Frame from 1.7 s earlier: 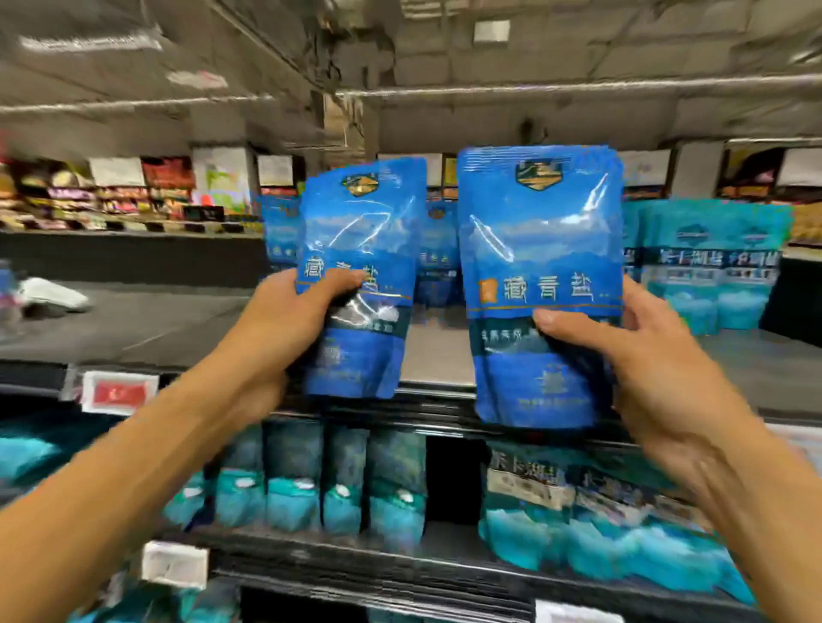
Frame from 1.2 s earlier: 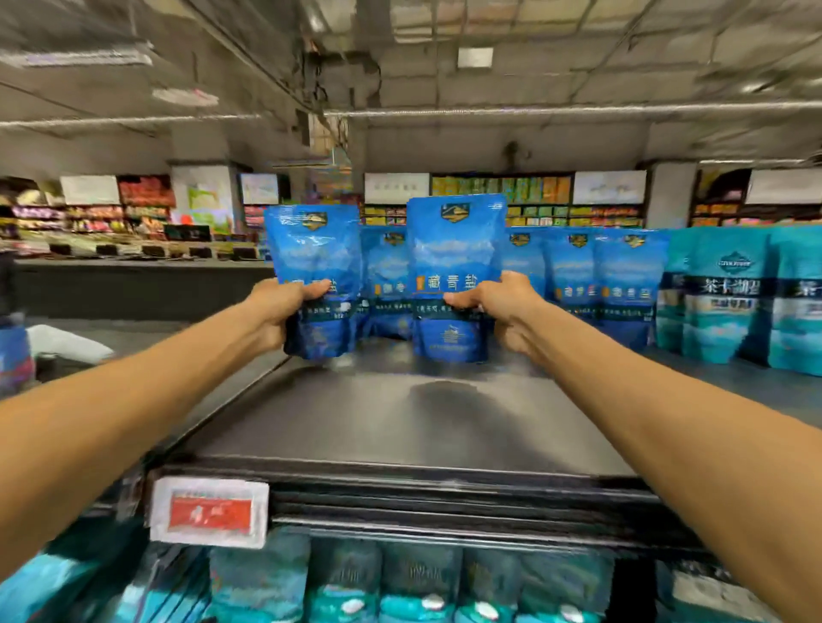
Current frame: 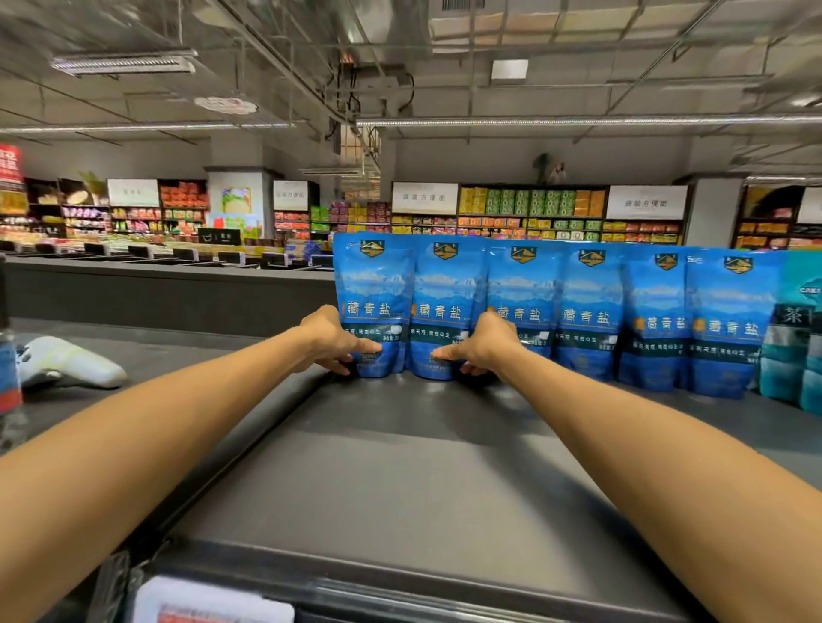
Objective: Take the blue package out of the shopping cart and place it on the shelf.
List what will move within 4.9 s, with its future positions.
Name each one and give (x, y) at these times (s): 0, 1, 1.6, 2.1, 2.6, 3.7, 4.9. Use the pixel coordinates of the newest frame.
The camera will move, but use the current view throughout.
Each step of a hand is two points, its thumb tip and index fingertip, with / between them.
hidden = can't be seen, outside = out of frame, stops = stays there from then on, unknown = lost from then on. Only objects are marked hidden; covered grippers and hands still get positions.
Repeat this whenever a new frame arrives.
blue salt pouch: (374, 304) (434, 313) stops
left hand: (383, 350)/(366, 337) outside unknown

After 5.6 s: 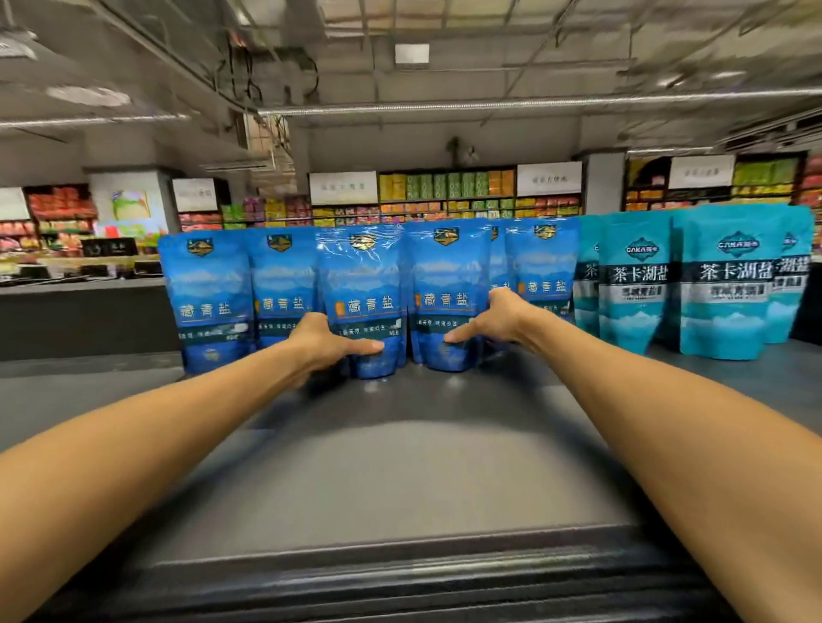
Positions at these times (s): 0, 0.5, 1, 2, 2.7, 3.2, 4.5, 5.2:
left hand: (386, 347)/(364, 341) (379, 349)/(339, 343) (365, 306)/(340, 328) unknown
right hand: (439, 340)/(477, 315) (443, 334)/(474, 321) (492, 300)/(524, 308) unknown

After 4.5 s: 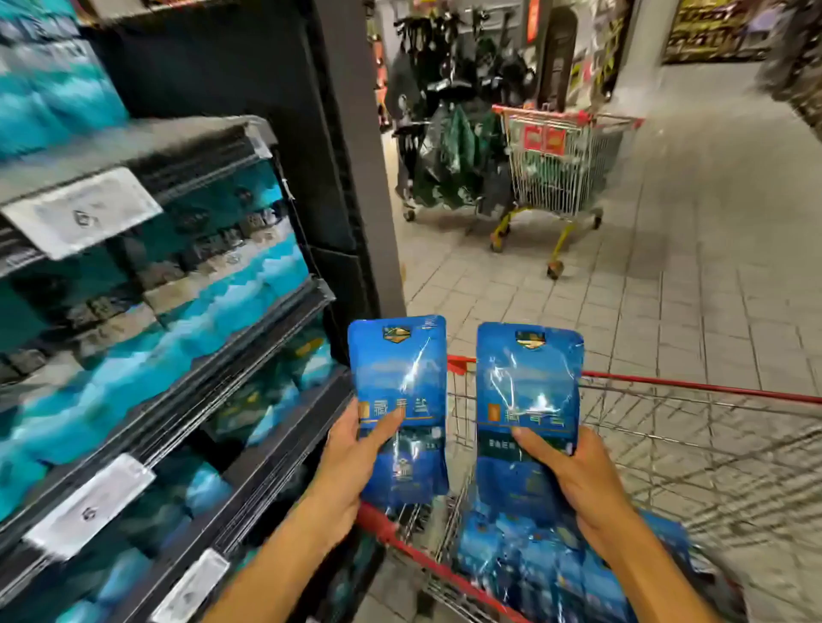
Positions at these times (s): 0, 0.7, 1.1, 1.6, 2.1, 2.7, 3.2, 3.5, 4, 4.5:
blue salt pouch: (399, 411) outside outside outside outside outside outside outside hidden hidden
blue salt pouch: (528, 417) outside outside outside outside outside outside outside hidden hidden
left hand: (407, 409)/(396, 390) outside outside outside outside outside outside outside (457, 364)/(462, 377) (551, 497)/(555, 506)
right hand: (517, 433)/(516, 418) outside outside outside outside outside outside outside (567, 368)/(562, 364) (675, 544)/(666, 547)

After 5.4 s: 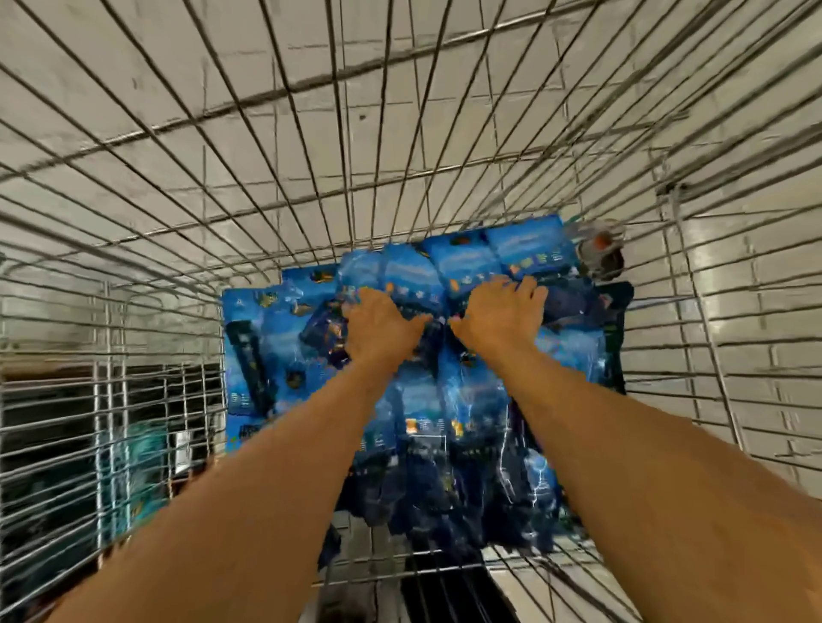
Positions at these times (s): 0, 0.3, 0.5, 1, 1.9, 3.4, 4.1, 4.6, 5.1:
blue salt pouch: (396, 293) (378, 302) (372, 325) (332, 402) hidden hidden hidden hidden hidden
blue salt pouch: hidden (446, 315) (437, 342) (464, 435) hidden hidden hidden hidden hidden
left hand: (427, 316)/(371, 303) (408, 329)/(394, 335) (396, 348)/(381, 338) (376, 442)/(327, 374) unknown
right hand: (452, 317)/(495, 295) (425, 349)/(452, 345) (407, 378)/(448, 353) (439, 451)/(454, 434) unknown

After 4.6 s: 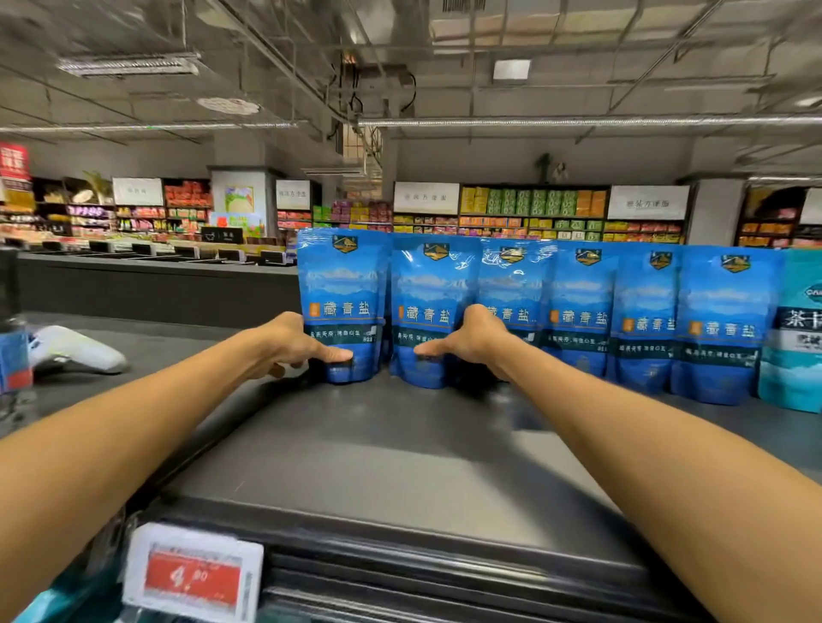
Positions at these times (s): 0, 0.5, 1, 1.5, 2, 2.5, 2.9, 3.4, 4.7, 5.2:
left hand: (355, 354)/(338, 346) (354, 357)/(340, 346) (406, 296)/(402, 293) outside unknown
right hand: (412, 348)/(454, 343) (407, 354)/(446, 356) (518, 356)/(529, 374) unknown

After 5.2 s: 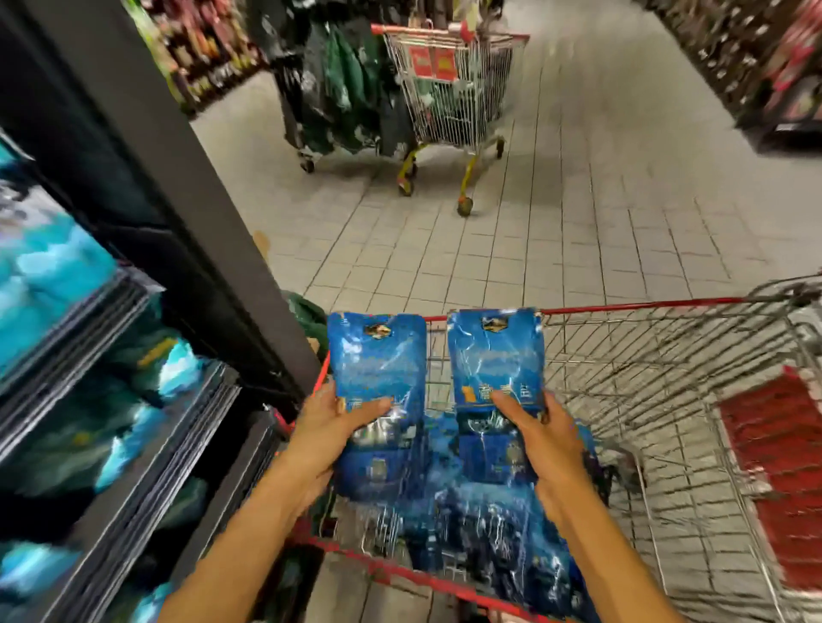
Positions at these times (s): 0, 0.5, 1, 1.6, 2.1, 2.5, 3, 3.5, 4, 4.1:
blue salt pouch: (379, 405) outside hidden hidden hidden hidden hidden hidden hidden hidden
blue salt pouch: (497, 394) (184, 335) hidden hidden hidden hidden hidden hidden hidden hidden
left hand: (390, 408)/(383, 378) outside unknown
right hand: (496, 394)/(515, 369) (149, 365)/(207, 296) unknown

